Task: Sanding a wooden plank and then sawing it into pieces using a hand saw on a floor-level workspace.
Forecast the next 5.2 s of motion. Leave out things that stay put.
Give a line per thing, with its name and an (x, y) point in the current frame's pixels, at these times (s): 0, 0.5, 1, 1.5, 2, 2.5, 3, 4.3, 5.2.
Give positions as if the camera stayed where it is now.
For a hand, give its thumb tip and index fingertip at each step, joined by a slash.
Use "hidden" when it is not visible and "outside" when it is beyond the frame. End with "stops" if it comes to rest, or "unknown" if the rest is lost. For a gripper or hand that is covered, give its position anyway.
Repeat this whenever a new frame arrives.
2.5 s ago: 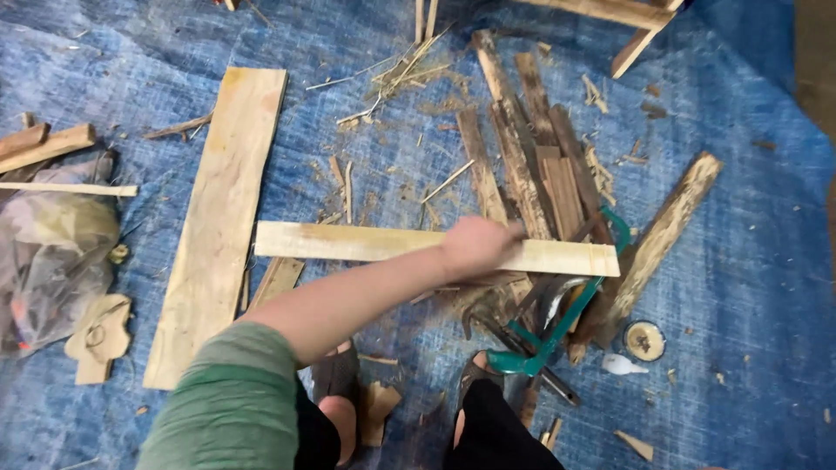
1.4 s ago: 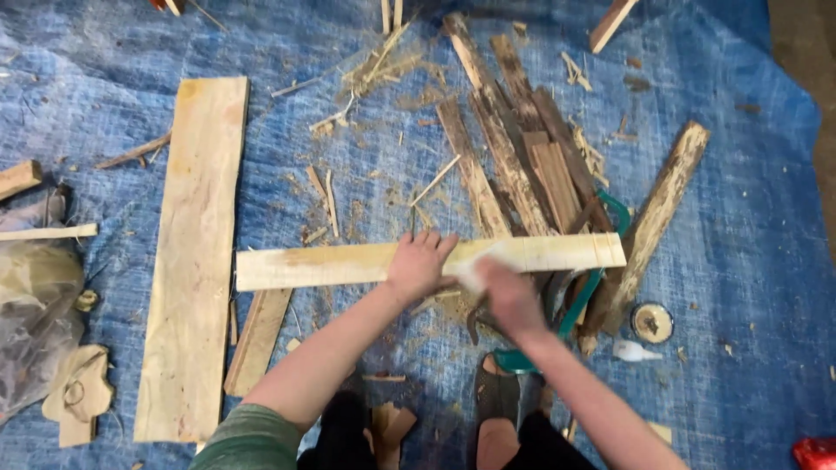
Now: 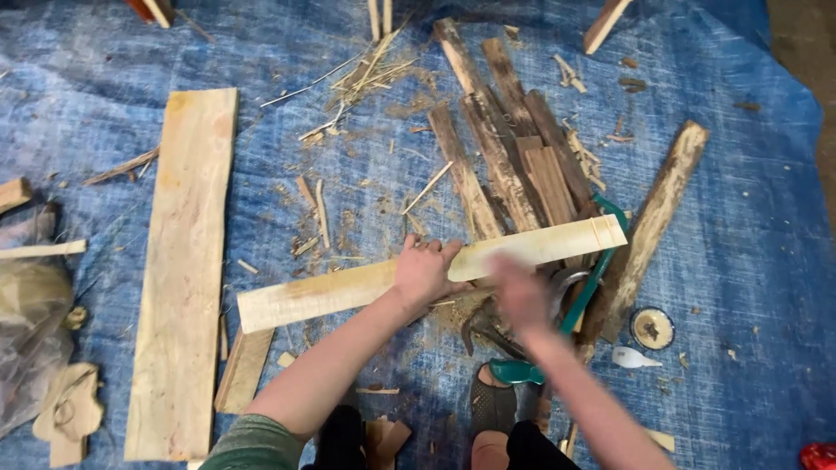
narrow pale wooden plank: (434, 272) (436, 273) (439, 273) (438, 272) (436, 271) (438, 270) (438, 270) (407, 250) (407, 253)
sandpaper piece: (504, 260) (527, 254) (522, 243) (498, 237) (547, 243) (509, 268) hidden (501, 225) (470, 243)
short brown wood block: (481, 287) (481, 287) (481, 287) (481, 287) (481, 287) (481, 287) (467, 289) (427, 275) (427, 275)
left hand: (467, 289)/(457, 248) (474, 292)/(461, 250) (475, 298)/(450, 242) (475, 289)/(453, 252) (474, 290)/(449, 253) (475, 289)/(453, 256) (432, 305)/(429, 246) (408, 277)/(407, 230) (425, 279)/(415, 240)
right hand: (519, 272)/(507, 256) (525, 270)/(517, 253) (515, 256)/(504, 242) (488, 253)/(473, 247) (553, 254)/(541, 239) (503, 289)/(494, 272) (519, 302)/(509, 292) (510, 249)/(505, 237) (485, 264)/(480, 251)

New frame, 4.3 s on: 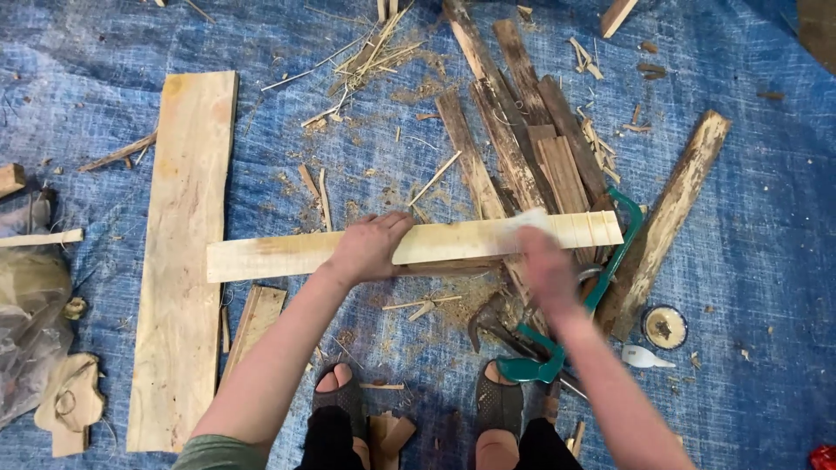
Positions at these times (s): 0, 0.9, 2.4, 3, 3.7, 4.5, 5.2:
green hand saw: (600, 287) (600, 287) (619, 282) (685, 267) (523, 282) (505, 249) (539, 315)
sandpaper piece: (525, 226) (492, 246) (453, 400) (453, 400) (453, 400) (453, 400) hidden
left hand: (417, 273)/(415, 224) (434, 274)/(423, 234) (408, 284)/(385, 244) (446, 201)/(433, 241) (456, 197)/(453, 238) (451, 195)/(456, 240) (463, 200)/(463, 242)
right hand: (523, 243)/(518, 231) (496, 259)/(491, 245) (595, 361)/(598, 347) (630, 386)/(625, 402) (551, 400)/(558, 416) (539, 357)/(543, 377) (561, 437)/(574, 456)

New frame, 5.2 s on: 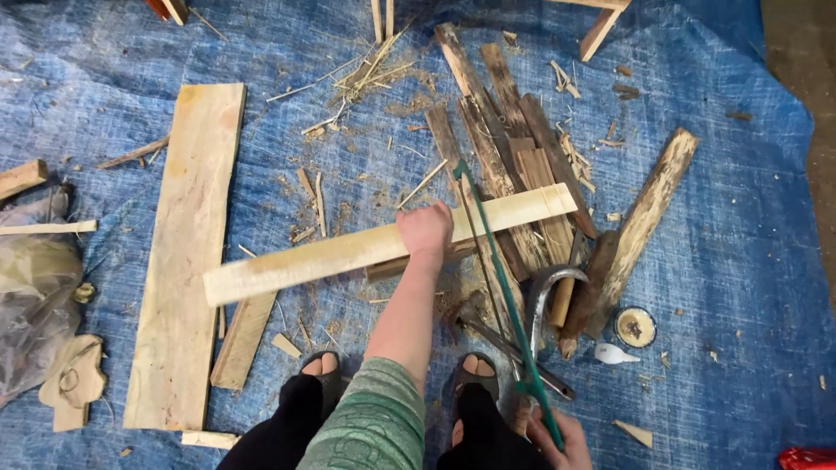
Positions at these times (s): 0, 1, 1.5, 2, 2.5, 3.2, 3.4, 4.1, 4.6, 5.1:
green hand saw: (502, 298) (491, 283) (478, 192) (487, 232) (493, 220) (476, 225) (478, 241) (482, 233) (470, 182) (476, 243)
left hand: (442, 199)/(441, 237) (445, 202)/(441, 240) (449, 212)/(444, 230) (455, 210)/(450, 244) (442, 204)/(443, 241) stops
right hand: (526, 417)/(537, 435) (507, 405)/(513, 424) (484, 298)/(484, 318) (489, 347)/(486, 361) (503, 342)/(501, 357) (491, 334)/(493, 350) (497, 362)/(500, 383) (499, 345)/(499, 362) (485, 283)/(487, 305) (496, 357)/(497, 372)

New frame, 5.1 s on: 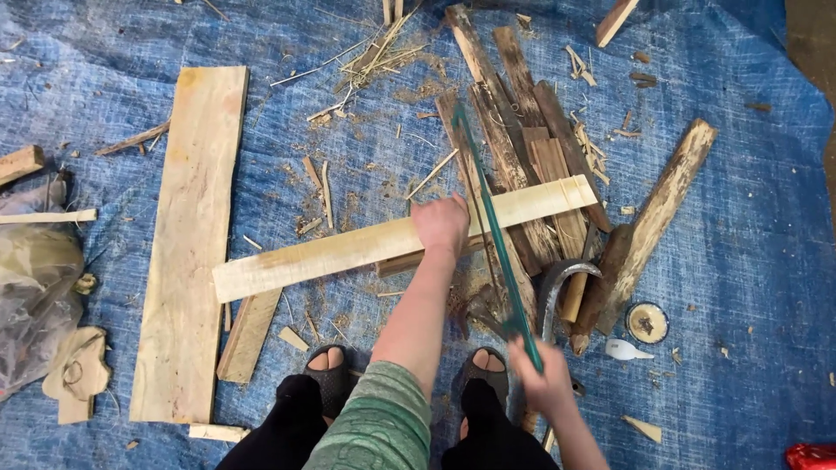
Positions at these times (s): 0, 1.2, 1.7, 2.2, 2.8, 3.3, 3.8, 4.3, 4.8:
green hand saw: (492, 235) (535, 212) (522, 249) (515, 263) (509, 226) (504, 220) (510, 248) (518, 263) (512, 263)
left hand: (457, 190)/(457, 234) (475, 200)/(469, 237) (470, 196)/(466, 230) stops
right hand: (512, 352)/(513, 368) (525, 321)/(524, 336) (533, 368)/(531, 380) (532, 391)/(533, 403) (514, 352)/(516, 370) (514, 341)/(516, 358) (522, 366)/(524, 390) (528, 388)/(528, 396) (525, 390)/(526, 402)

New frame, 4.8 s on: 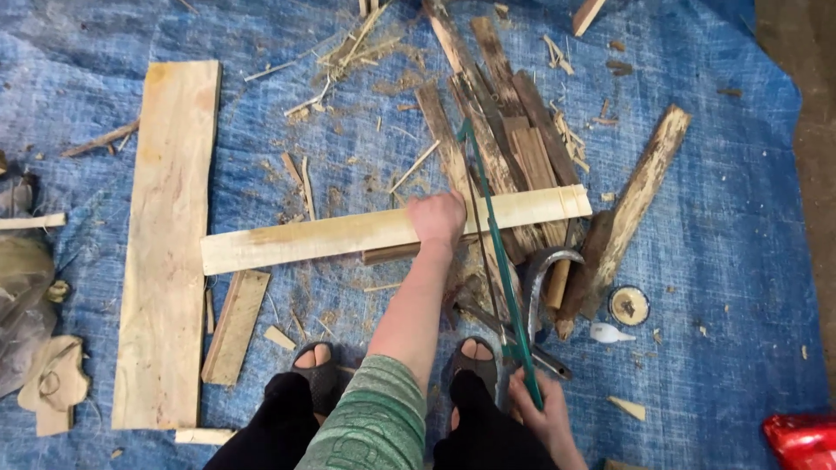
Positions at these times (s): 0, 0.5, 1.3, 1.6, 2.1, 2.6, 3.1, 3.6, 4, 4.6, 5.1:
green hand saw: (498, 255) (495, 231) (502, 264) (494, 187) (489, 186) (499, 234) (502, 249) (497, 262) (498, 222) (503, 238) (507, 168)
right hand: (513, 379)/(515, 391) (511, 352)/(513, 371) (520, 385)/(523, 402) (504, 287)/(503, 313) (502, 287)/(502, 317) (515, 346)/(516, 372) (514, 370)/(510, 398) (512, 383)/(512, 401) (507, 349)/(507, 363) (508, 365)/(507, 377) (515, 270)/(513, 293)

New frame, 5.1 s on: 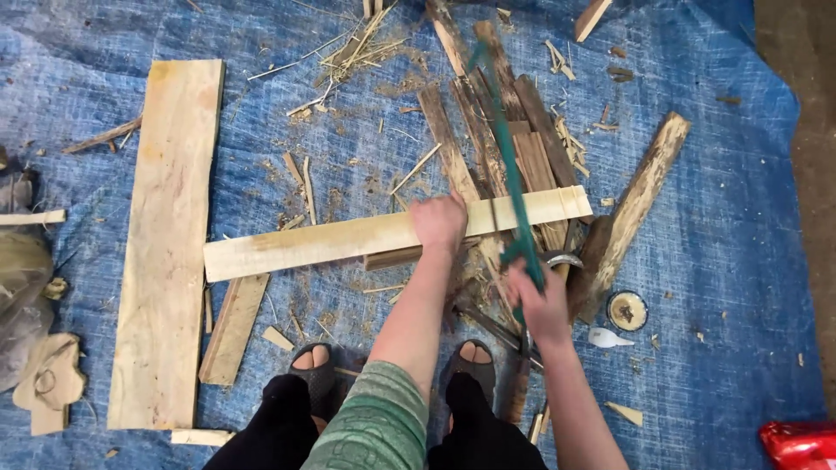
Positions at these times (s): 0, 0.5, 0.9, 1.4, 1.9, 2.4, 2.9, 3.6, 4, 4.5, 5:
green hand saw: (507, 167) (518, 233) (506, 260) (506, 267) (495, 256) (483, 177) (485, 193) (492, 206) (486, 184) (487, 183) (492, 192)
left hand: (457, 194)/(452, 215) (458, 189)/(455, 226) (458, 189)/(455, 227) (460, 189)/(454, 229) (457, 190)/(456, 228) (457, 188)/(454, 228) (456, 188)/(458, 226) (461, 189)/(456, 226) (462, 191)/(455, 229) (458, 199)/(454, 218) (464, 196)/(459, 231)
right hand: (514, 269)/(512, 292) (522, 347)/(524, 372) (524, 387)/(519, 400) (523, 393)/(521, 411) (502, 375)/(499, 391) (489, 284)/(491, 304) (493, 292)/(490, 315) (503, 321)/(504, 339) (490, 289)/(492, 307) (491, 289)/(489, 306) (499, 288)/(496, 315)

